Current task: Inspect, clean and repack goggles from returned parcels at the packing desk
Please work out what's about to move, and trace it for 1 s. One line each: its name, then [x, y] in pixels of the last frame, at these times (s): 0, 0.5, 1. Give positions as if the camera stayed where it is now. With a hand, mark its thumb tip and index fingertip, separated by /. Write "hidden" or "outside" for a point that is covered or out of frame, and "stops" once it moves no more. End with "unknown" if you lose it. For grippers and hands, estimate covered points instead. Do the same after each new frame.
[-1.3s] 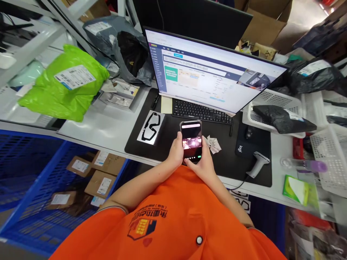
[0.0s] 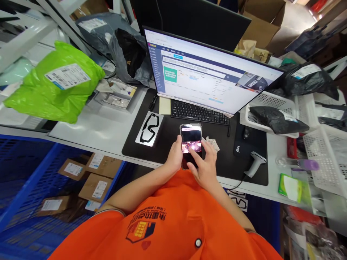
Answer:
left hand: [179, 133]/[191, 141] [175, 132]/[185, 136] [173, 131]/[182, 133]
right hand: [189, 161]/[189, 149] [203, 168]/[199, 160] [205, 165]/[203, 153]

